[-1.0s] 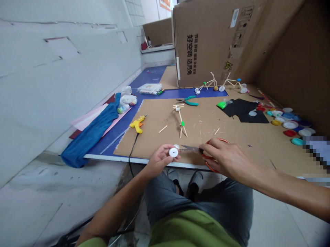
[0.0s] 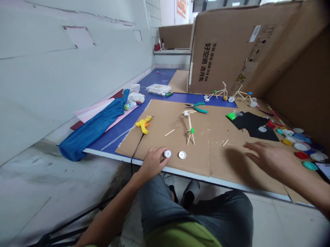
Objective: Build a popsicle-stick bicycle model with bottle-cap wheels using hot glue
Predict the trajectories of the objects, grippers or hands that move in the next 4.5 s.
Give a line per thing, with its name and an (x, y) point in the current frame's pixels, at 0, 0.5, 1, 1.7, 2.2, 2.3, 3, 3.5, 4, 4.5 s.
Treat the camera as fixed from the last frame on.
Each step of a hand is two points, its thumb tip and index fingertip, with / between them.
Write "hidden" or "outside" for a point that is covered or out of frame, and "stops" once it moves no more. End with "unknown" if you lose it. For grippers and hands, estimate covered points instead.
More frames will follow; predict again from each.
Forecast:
white bottle cap: (168, 154) (166, 152) (163, 151) (173, 158) (174, 157) (174, 157) (180, 168) (195, 165) (190, 163) (190, 164)
white bottle cap: (182, 155) (182, 155) (182, 155) (182, 155) (182, 155) (182, 155) (182, 155) (183, 157) (185, 159) (187, 159)
short wooden stick: (170, 132) (170, 139) (171, 147) (180, 164) (179, 163) (179, 164) (179, 166) (194, 163) (189, 163) (190, 163)
left hand: (167, 158)/(170, 152) (165, 156)/(167, 151) (163, 155)/(163, 149) (171, 159)/(174, 157) (171, 153)/(173, 157) (170, 153)/(175, 154) (175, 164)/(181, 163) (183, 160)/(185, 156) (185, 163)/(188, 157) (185, 158)/(187, 157)
right hand: (243, 152)/(241, 151) (169, 133)/(171, 135) (175, 147)/(173, 148) (185, 168)/(180, 167) (183, 168)/(178, 164) (182, 169)/(177, 167) (182, 171)/(183, 182) (197, 167)/(196, 175) (192, 166)/(188, 170) (193, 167)/(189, 171)

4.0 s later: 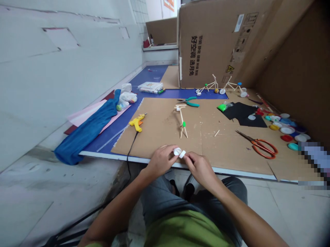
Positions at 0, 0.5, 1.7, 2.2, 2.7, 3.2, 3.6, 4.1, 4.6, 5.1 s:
white bottle cap: (183, 154) (183, 155) (181, 156) (179, 157) (179, 159) (175, 157) (178, 156) (179, 160) (180, 159) (177, 162)
short wooden stick: (183, 154) (183, 155) (180, 156) (179, 157) (179, 160) (176, 158) (177, 156) (177, 159) (177, 157) (176, 160)
left hand: (178, 155)/(181, 149) (177, 150)/(179, 149) (175, 153)/(177, 150) (175, 157)/(174, 150) (177, 159)/(170, 152) (172, 156)/(175, 150) (175, 155)/(176, 150) (177, 158)/(179, 153) (177, 158)/(179, 152) (178, 160)/(181, 156)
right hand: (185, 157)/(182, 161) (185, 158)/(182, 162) (182, 158)/(181, 165) (180, 158)/(182, 168) (181, 163)/(178, 165) (178, 160)/(177, 168) (180, 160)/(178, 166) (180, 162)/(180, 173) (179, 163)/(179, 171) (178, 174)/(175, 150)

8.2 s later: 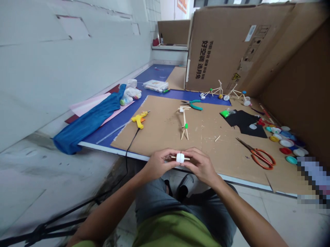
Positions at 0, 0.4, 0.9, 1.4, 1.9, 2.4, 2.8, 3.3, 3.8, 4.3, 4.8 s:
white bottle cap: (178, 158) (178, 157) (176, 160) (177, 160) (178, 160) (177, 160) (179, 159) (179, 159) (180, 155) (183, 157) (187, 155)
white bottle cap: (182, 158) (181, 157) (180, 160) (180, 160) (181, 160) (181, 160) (183, 159) (183, 159) (184, 155) (187, 156) (190, 154)
short wooden stick: (180, 158) (180, 157) (178, 160) (178, 160) (179, 160) (179, 160) (181, 159) (180, 159) (182, 155) (185, 156) (189, 154)
left hand: (180, 163)/(182, 155) (179, 162)/(180, 153) (179, 166)/(181, 157) (182, 167)/(183, 156) (182, 166)/(184, 155) (182, 168)/(183, 155) (182, 163)/(183, 154) (182, 163)/(183, 154) (182, 160)/(184, 152) (184, 160)/(184, 154) (183, 155)/(183, 160)
right hand: (182, 163)/(180, 155) (183, 162)/(182, 156) (184, 161)/(181, 162) (186, 162)/(181, 162) (185, 161)/(183, 164) (185, 161)/(183, 163) (186, 159)/(185, 162) (186, 159)/(184, 163) (186, 158)/(184, 153) (185, 160)/(184, 153) (188, 158)/(187, 149)

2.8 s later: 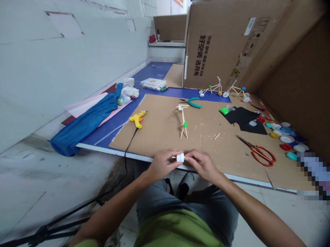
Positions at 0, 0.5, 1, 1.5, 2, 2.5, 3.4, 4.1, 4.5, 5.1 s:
white bottle cap: (178, 158) (179, 158) (180, 154) (183, 156) (186, 154) (183, 154) stops
white bottle cap: (182, 158) (182, 158) (183, 154) (186, 155) (190, 153) (187, 154) (188, 156) (190, 156) stops
short wooden stick: (180, 158) (180, 158) (181, 154) (185, 155) (189, 153) (186, 153) stops
left hand: (181, 162)/(182, 153) (181, 162)/(182, 154) (182, 159)/(183, 151) (183, 159)/(183, 153) (183, 154)/(182, 159) (179, 151)/(176, 161) (179, 152)/(176, 161) (179, 153)/(176, 162) stops
right hand: (186, 158)/(184, 162) (185, 159)/(184, 162) (185, 157)/(183, 152) (184, 159)/(183, 152) (188, 157)/(186, 148) (188, 158)/(184, 151) (190, 161)/(185, 153) stops

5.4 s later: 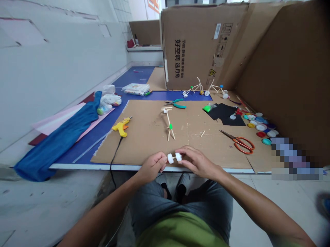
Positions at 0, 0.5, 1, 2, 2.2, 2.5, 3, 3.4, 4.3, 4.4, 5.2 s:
left hand: (167, 157)/(164, 166) (165, 155)/(163, 165) (165, 155)/(161, 165) (165, 155)/(164, 164) (166, 155)/(164, 164) (165, 157)/(163, 166) (166, 155)/(163, 165) (165, 159)/(163, 169) (164, 158)/(162, 168) (164, 158)/(162, 168) (171, 157)/(170, 152)

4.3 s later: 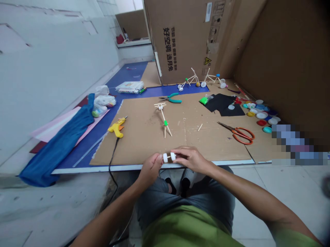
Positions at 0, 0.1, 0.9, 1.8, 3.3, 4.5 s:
white bottle cap: (165, 158) (165, 158) (168, 162) (168, 155) (168, 159) (171, 149)
white bottle cap: (173, 156) (173, 156) (169, 153) (166, 147) (166, 147) (159, 147)
short wooden stick: (169, 157) (169, 157) (168, 158) (167, 154) (167, 153) (165, 149)
left hand: (161, 155)/(160, 165) (161, 155)/(160, 165) (166, 154)/(166, 150) (164, 158)/(160, 153) (166, 162)/(167, 159) (169, 157)/(170, 152)
right hand: (173, 162)/(169, 154) (173, 162)/(169, 153) (170, 157)/(167, 154) (170, 162)/(166, 153) (170, 162)/(166, 159) (170, 154)/(170, 150)

